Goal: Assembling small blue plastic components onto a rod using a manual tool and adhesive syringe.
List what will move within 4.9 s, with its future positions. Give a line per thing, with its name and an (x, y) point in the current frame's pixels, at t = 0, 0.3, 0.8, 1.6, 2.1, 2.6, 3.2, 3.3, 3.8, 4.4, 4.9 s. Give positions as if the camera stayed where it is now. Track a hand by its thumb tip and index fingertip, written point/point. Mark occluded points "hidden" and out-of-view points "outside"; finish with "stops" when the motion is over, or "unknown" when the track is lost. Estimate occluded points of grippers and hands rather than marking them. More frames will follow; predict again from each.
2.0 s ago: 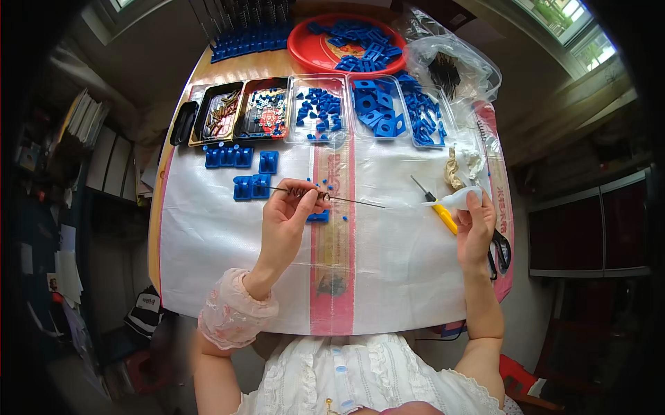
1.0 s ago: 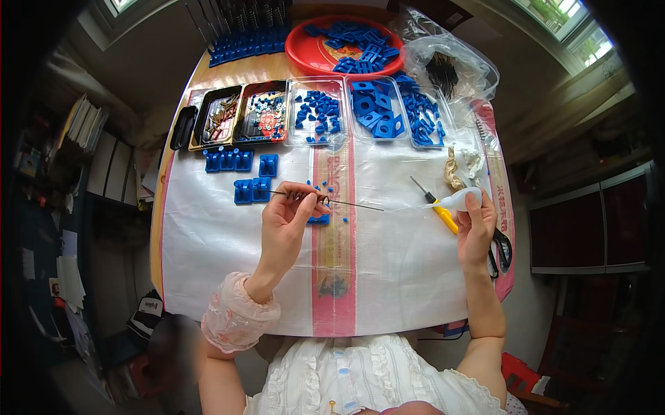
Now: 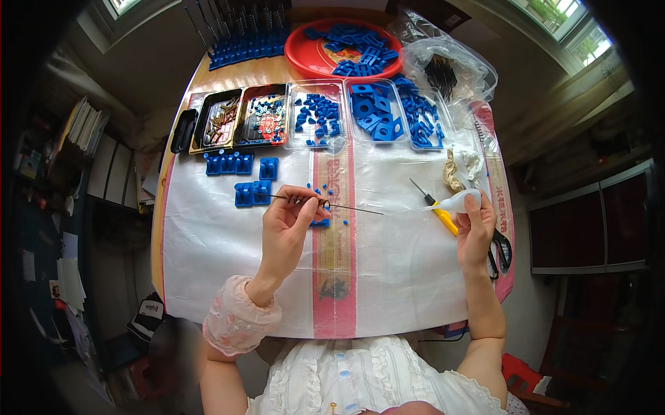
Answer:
thin metal rod with black coil spring: (321, 202) (322, 203) (321, 203) (319, 204) (318, 205) (354, 188) (355, 184) (348, 184) (339, 187) stops
white glue bottle with needle tip: (460, 201) (460, 201) (459, 201) (460, 201) (469, 197) (446, 209) (435, 212) (433, 212) (401, 186) stops
yellow-handled hand tool: (439, 213) (439, 213) (439, 213) (439, 213) (439, 213) (439, 213) (439, 213) (439, 213) (441, 213) (442, 213) (447, 129)
right hand: (468, 194)/(465, 197) (468, 195)/(465, 198) (467, 195)/(465, 198) (469, 193)/(465, 198) (473, 193)/(469, 190) (427, 210)/(433, 193) (419, 215)/(425, 201) (419, 216)/(424, 202) (394, 191)/(396, 176) (443, 223)/(449, 214) (447, 135)/(451, 128)

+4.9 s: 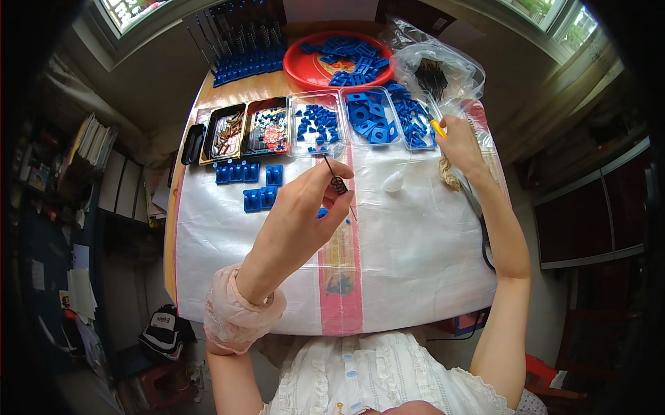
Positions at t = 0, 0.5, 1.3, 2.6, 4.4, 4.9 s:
thin metal rod with black coil spring: (339, 186) (354, 179) (395, 189) (417, 181) (418, 204) (417, 205)
yellow-handled hand tool: (436, 127) (423, 125) stops
tiny blue plastic cap: (347, 221) hidden hidden hidden (370, 233) (370, 233)
left hand: (347, 196)/(347, 178) (360, 191)/(361, 170) (392, 203)/(397, 177) (341, 234)/(342, 231) (372, 240)/(374, 235) (372, 240)/(374, 235)
right hand: (441, 135)/(444, 128) (445, 131)/(450, 124) (383, 213)/(385, 207) (397, 196)/(405, 201) (390, 220)/(392, 217) (392, 222)/(395, 220)

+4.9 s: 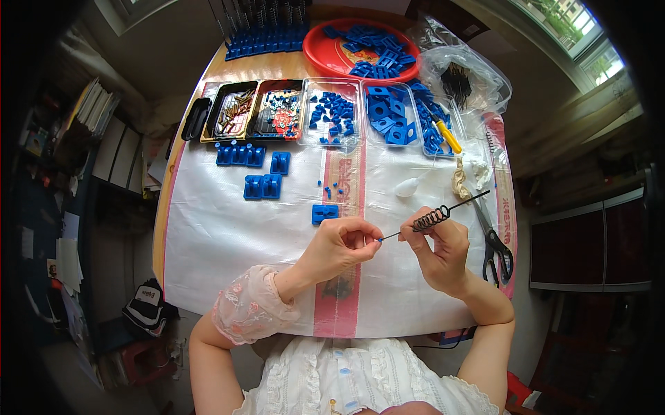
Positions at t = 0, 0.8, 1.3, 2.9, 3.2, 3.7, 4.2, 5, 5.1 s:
thin metal rod with black coil spring: (431, 218) (427, 218) (433, 219) (421, 219) (421, 219) (420, 218) (417, 219) (411, 221) (410, 221)

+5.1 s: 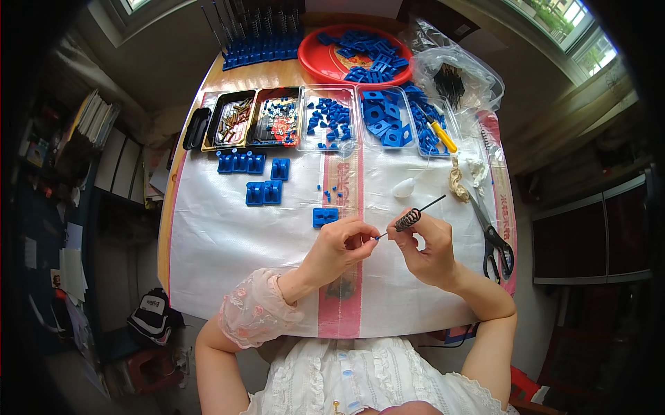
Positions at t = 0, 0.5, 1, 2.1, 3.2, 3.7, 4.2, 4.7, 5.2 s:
thin metal rod with black coil spring: (407, 220) (397, 217) (392, 218) (376, 214) (381, 219) (392, 221) stops
crumpled beige rag: (457, 183) (457, 183) (457, 183) (457, 183) (418, 237) (398, 247) (390, 250) (388, 248) (388, 254)
left hand: (373, 243)/(377, 236) (372, 242)/(375, 234) (370, 239)/(373, 231) (376, 224)/(385, 215) (381, 227)/(389, 215) (388, 228)/(398, 216) stops
right hand: (392, 228)/(395, 231) (383, 228)/(389, 227) (382, 226)/(386, 228) (384, 233)/(383, 218) (425, 249)/(425, 240) (405, 253)/(400, 248) (383, 231)/(380, 225) (378, 230)/(386, 215) (377, 236)/(387, 221)

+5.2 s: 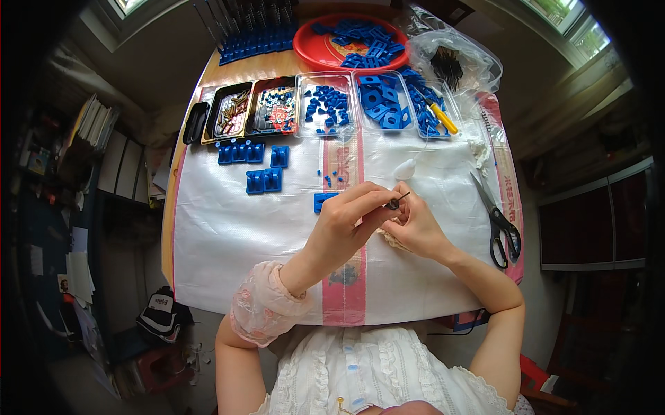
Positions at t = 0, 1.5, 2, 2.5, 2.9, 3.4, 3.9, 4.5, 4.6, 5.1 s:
crumpled beige rag: (392, 238) (396, 235) (397, 236) (398, 236) (399, 237) (429, 223) stops
right hand: (380, 220)/(390, 205) (382, 219)/(392, 204) (382, 209)/(385, 197) (376, 211)/(380, 199) (385, 218)/(387, 202) (447, 215)/(466, 201) outside outside outside outside

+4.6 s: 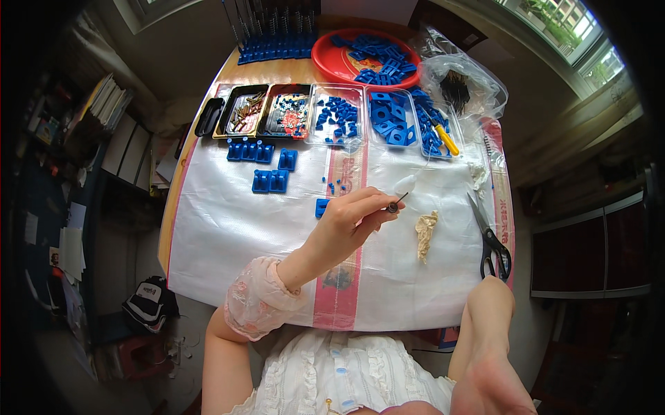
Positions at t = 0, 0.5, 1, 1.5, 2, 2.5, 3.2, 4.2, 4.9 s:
left hand: (392, 213)/(402, 204) (395, 214)/(405, 205) (391, 214)/(401, 204) (390, 215)/(403, 206) (392, 217)/(401, 194) (394, 217)/(389, 179) (318, 160)/(318, 154) (343, 136)/(355, 122) (350, 132)/(355, 125)
right hand: outside outside outside (425, 241)/(421, 236) (408, 221)/(412, 200) (394, 214)/(395, 200) stops

